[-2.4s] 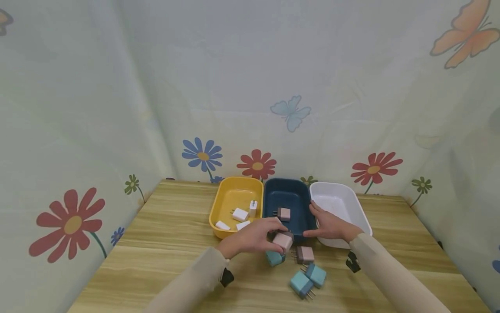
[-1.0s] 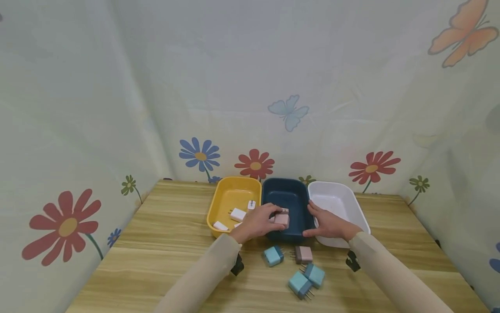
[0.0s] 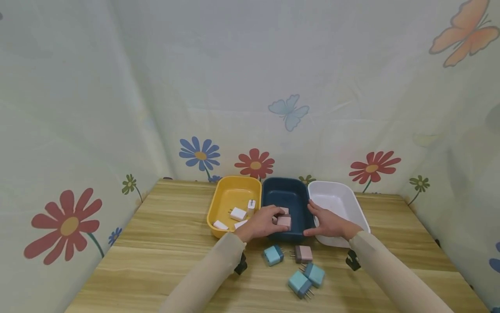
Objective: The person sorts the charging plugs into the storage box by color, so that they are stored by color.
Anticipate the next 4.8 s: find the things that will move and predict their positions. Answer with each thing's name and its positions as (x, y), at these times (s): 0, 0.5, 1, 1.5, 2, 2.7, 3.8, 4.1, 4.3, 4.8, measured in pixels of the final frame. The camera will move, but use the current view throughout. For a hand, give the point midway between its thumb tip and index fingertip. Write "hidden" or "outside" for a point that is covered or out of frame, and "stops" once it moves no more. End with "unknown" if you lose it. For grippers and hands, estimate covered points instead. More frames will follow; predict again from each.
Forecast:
pink charging plug: (284, 223) (284, 222) (300, 225) stops
left hand: (282, 219) (282, 218) (279, 217) (277, 221) (282, 231) (290, 247) (297, 250) (297, 251) stops

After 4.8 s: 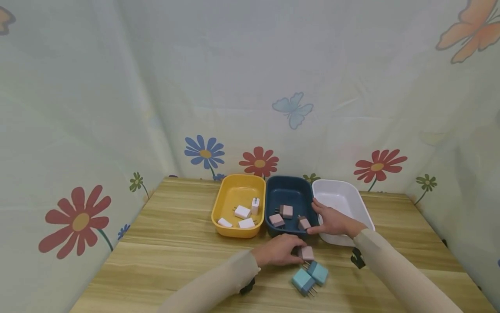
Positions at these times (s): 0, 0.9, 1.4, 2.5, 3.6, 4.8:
pink charging plug: (306, 253) (302, 250) (293, 249) (285, 215) (290, 221) (294, 227)
left hand: (299, 252) (296, 247) (287, 246) (279, 214) (284, 217) (282, 218)

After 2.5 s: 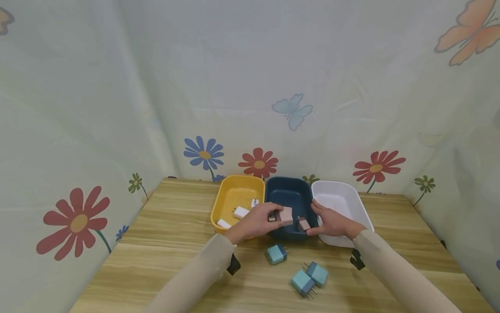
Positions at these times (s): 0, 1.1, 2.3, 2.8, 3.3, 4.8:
pink charging plug: (284, 217) (290, 222) (293, 228) stops
left hand: (279, 215) (284, 218) (282, 219) (279, 220) (279, 226) (277, 251)

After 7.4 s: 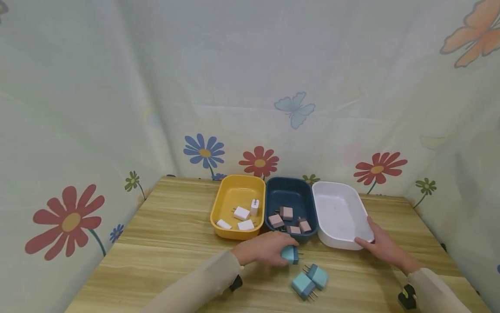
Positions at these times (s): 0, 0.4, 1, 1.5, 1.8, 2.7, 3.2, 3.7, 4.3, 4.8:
teal charging plug: (290, 254) (302, 242) (318, 226) (320, 220) (320, 220) (323, 210) (327, 211) (329, 216) (345, 230) (345, 230)
left hand: (288, 251) (299, 241) (313, 225) (316, 220) (316, 219) (317, 209) (322, 209) (322, 212) (319, 209) (313, 211)

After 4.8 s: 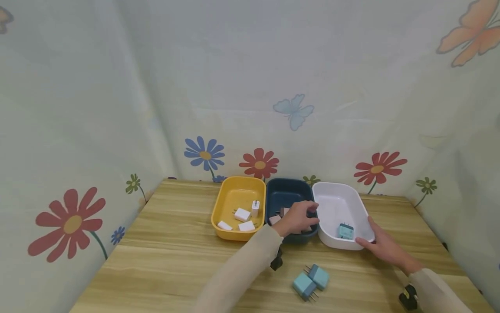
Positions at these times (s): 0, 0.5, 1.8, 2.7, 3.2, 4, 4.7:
teal charging plug: (305, 285) (305, 285) (305, 285) (304, 284) (304, 284) (298, 270) (306, 256)
left hand: (313, 211) (312, 222) (301, 269) (299, 278) (298, 280) (293, 267) (301, 252)

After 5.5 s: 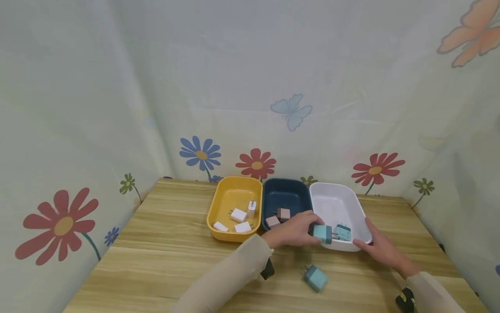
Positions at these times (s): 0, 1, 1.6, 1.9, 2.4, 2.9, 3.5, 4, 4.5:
teal charging plug: (322, 233) (327, 226) (329, 224) (329, 226) stops
left hand: (316, 232) (320, 223) (321, 222) (322, 223) (323, 226) (322, 223) (312, 220) (313, 232) (314, 253)

